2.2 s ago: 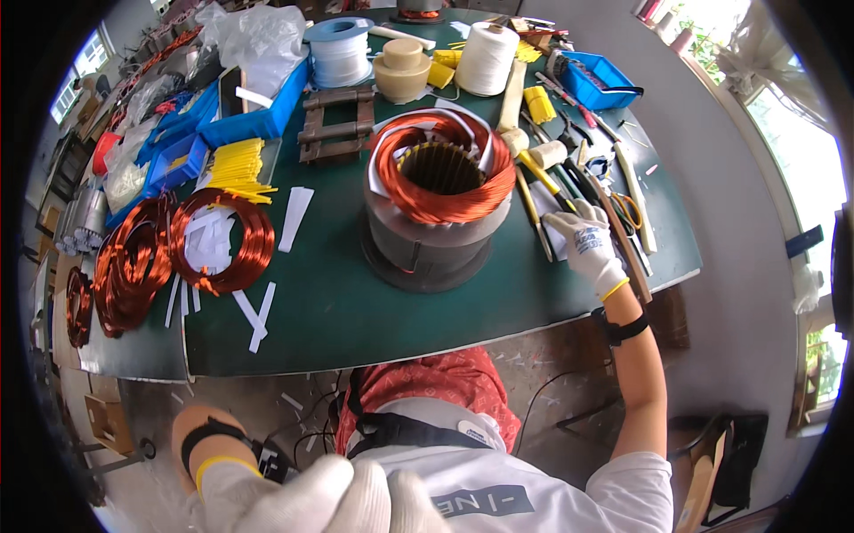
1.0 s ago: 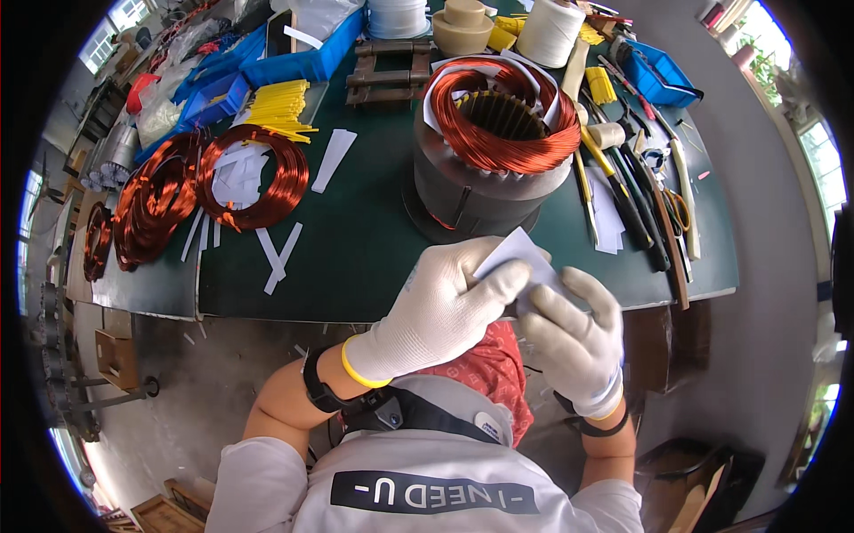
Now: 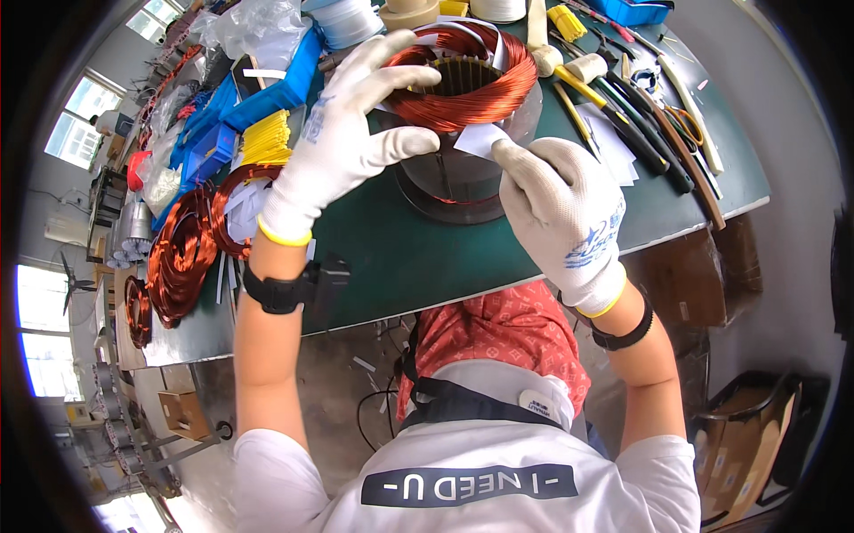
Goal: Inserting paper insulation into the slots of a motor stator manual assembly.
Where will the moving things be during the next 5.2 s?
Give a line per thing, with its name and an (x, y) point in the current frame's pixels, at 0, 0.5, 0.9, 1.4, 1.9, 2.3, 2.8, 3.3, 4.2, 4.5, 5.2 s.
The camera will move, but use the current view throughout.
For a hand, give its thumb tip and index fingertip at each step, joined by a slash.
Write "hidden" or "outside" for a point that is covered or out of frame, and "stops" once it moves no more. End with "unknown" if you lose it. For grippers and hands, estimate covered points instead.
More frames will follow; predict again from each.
motor stator with copper windings: (460, 123) (452, 115) (447, 120) (444, 118) (444, 118) (457, 118) (457, 117) (450, 114) (450, 119) (454, 114) (450, 120)
white insulation paper sheet: (483, 141) (428, 134) (376, 171) (350, 121) (344, 132) (366, 125) (361, 119) (352, 108) (342, 101) stops
left hand: (442, 152)/(430, 78) (411, 83)/(386, 47) (354, 44)/(350, 38) (373, 61)/(370, 68) (361, 75)/(358, 82) (381, 59)/(375, 71) (363, 71)/(366, 75) (377, 47)/(369, 55) (348, 71)/(351, 78) (365, 50)/(364, 61) (354, 60)/(352, 71)
right hand: (511, 172)/(503, 157) (472, 167)/(457, 144) (482, 285)/(450, 217) (524, 364)/(450, 332) (589, 158)/(575, 133) (472, 57)/(448, 60) (464, 52)/(430, 46) (468, 52)/(421, 41) (454, 53)/(414, 39) (455, 46)/(446, 62) (445, 44)/(435, 59)

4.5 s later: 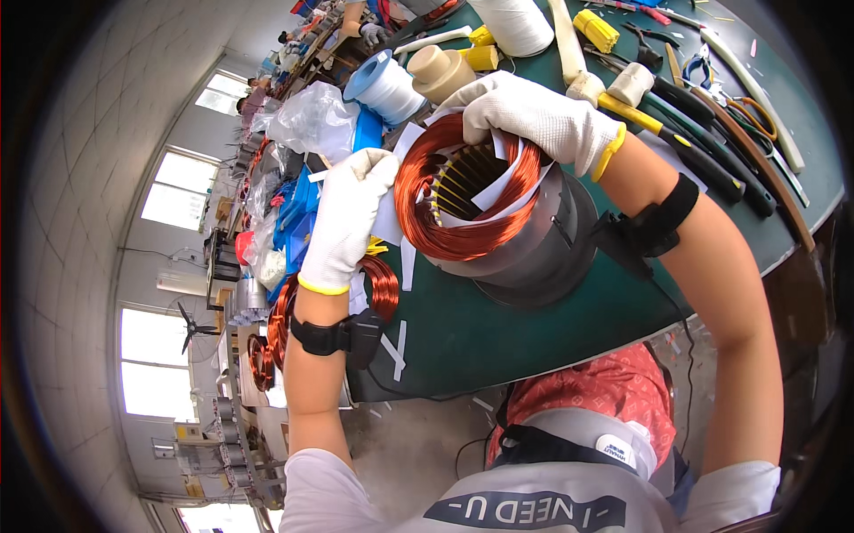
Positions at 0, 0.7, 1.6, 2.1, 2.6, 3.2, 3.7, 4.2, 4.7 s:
white insulation paper sheet: (390, 203) (387, 207) (381, 209) (391, 198) (392, 202) (396, 188) (411, 165) (394, 196) (406, 196)
left hand: (393, 160)/(399, 165) (387, 173)/(393, 176) (382, 172)/(389, 182) (406, 158)/(404, 169) (397, 159)/(400, 170) (400, 144)/(398, 147) (409, 125)/(404, 132) (396, 165)/(399, 184) (411, 128)/(439, 118)
right hand: (472, 130)/(472, 148) (463, 131)/(462, 146) (460, 139)/(454, 152) (481, 138)/(450, 136) (449, 108)/(449, 130) (464, 127)/(445, 126) (459, 112)/(450, 116) (415, 139)/(428, 121) (439, 140)/(436, 119)

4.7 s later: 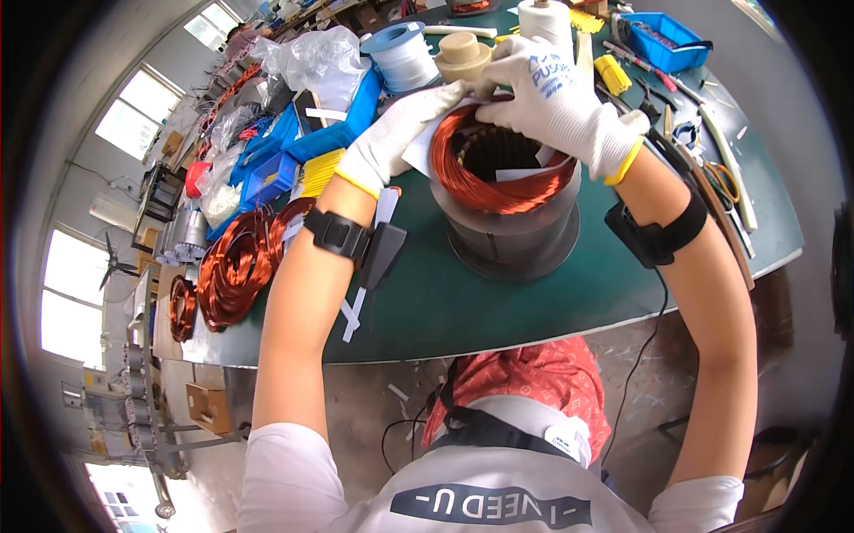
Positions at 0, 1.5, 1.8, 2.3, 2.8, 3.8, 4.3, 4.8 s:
motor stator with copper windings: (507, 184) (515, 171) (512, 170) (515, 173) (514, 172) (521, 179) stops
flat yellowish stick tool: (619, 171) (619, 171) (612, 158) (619, 146) (516, 50) (498, 27) (508, 26) (457, 37)
left hand: (455, 86)/(478, 88) (478, 124)/(465, 73) (483, 112)/(481, 67) (493, 117)/(482, 66) (489, 112)/(490, 69) (511, 114)/(523, 71) (509, 115)/(514, 74) (512, 109)/(514, 79)
right hand: (485, 103)/(488, 85) (602, 97)/(606, 99) (613, 176)/(619, 161) (625, 168)/(627, 168) outside outside/(517, 13) outside outside

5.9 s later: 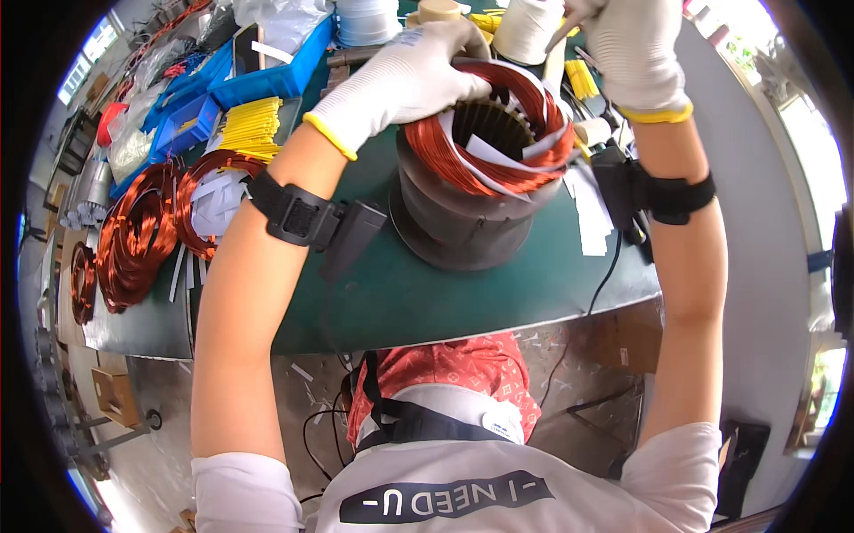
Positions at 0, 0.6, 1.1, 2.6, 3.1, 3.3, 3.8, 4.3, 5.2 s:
motor stator with copper windings: (478, 163) (476, 162) (473, 165) (470, 168) (474, 167) (472, 162) (484, 167) (485, 167) (520, 189)
white insulation paper sheet: hidden hidden (409, 106) (399, 114) (410, 100) (414, 94) (428, 77) (447, 75) (475, 98)
white insulation paper sheet: hidden hidden hidden hidden hidden hidden hidden (585, 222) (548, 262)
flat yellowish stick tool: (571, 24) (549, 45) (536, 63) (563, 42) (546, 54) (591, 39) (562, 216) stops
left hand: (484, 86)/(473, 63) (472, 78)/(450, 58) (486, 62)/(503, 72) (467, 59)/(460, 72) (471, 60)/(486, 67) (453, 62)/(466, 69) (442, 79)/(436, 63) (447, 94)/(457, 68) (447, 189)/(430, 156)
right hand: outside (503, 59)/(498, 50) (494, 81)/(519, 69) (500, 67)/(491, 64) (486, 79)/(497, 64) (540, 54)/(541, 37) (578, 206)/(554, 185) (589, 252)/(581, 224) (556, 266)/(567, 243)

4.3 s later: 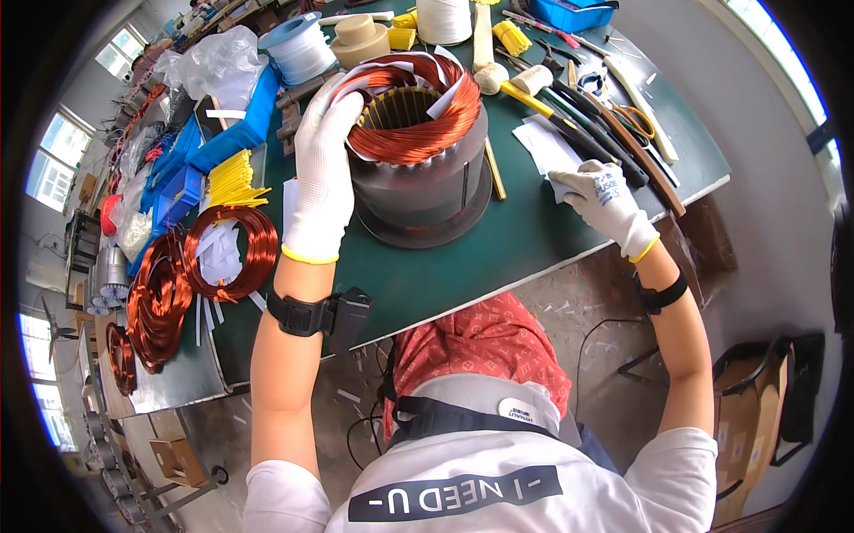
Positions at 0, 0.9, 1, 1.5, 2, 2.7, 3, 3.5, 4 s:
motor stator with copper windings: (416, 147) (421, 149) (421, 149) (412, 144) (401, 139) (407, 138) (410, 141) (409, 134) (409, 129)
white insulation paper sheet: (558, 171) (496, 211) (506, 160) (436, 159) (432, 170) (309, 172) (312, 178) (287, 164) (283, 171)
left hand: (352, 98)/(361, 73) (351, 172)/(329, 152) (337, 90)/(313, 79) (359, 104)/(341, 78) (357, 109)/(354, 74) (321, 107)/(321, 116) (318, 117)/(321, 119) (302, 120)/(300, 125) (307, 116)/(309, 117)
right hand: (572, 199)/(555, 174) (506, 212)/(510, 187) (529, 173)/(527, 155) (481, 186)/(458, 160) (475, 203)/(459, 157) (418, 78)/(376, 59) (429, 87)/(393, 61) (421, 84)/(391, 62) (430, 92)/(392, 58)

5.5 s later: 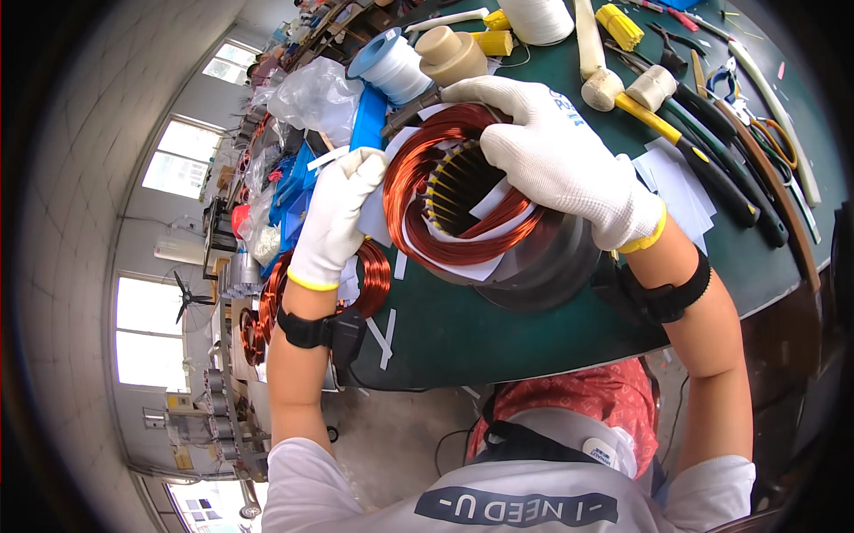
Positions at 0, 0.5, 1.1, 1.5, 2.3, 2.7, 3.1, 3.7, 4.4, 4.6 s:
motor stator with copper windings: (480, 207) (480, 208) (484, 207) (477, 204) (471, 204) (467, 213) (472, 210) (507, 196) (499, 205) (496, 209)
white insulation paper sheet: (379, 207) (377, 210) (379, 195) (385, 195) (393, 161) (372, 184) (374, 193) (428, 193) (424, 210) (418, 211)
left hand: (383, 159)/(393, 169) (386, 154)/(389, 164) (386, 153)/(390, 167) (392, 148)/(395, 161) (400, 123)/(394, 130) (388, 133)/(394, 157) (382, 141)/(391, 168) (427, 118)/(434, 129) (414, 128)/(448, 111) (408, 127)/(445, 112)
right hand: (480, 137)/(455, 105) (502, 140)/(453, 103) (502, 138)/(453, 102) (483, 125)/(453, 104) (487, 106)/(452, 97) (482, 113)/(449, 109) (473, 103)/(439, 103) (476, 92)/(475, 89) (449, 127)/(455, 115) (437, 128)/(447, 107)

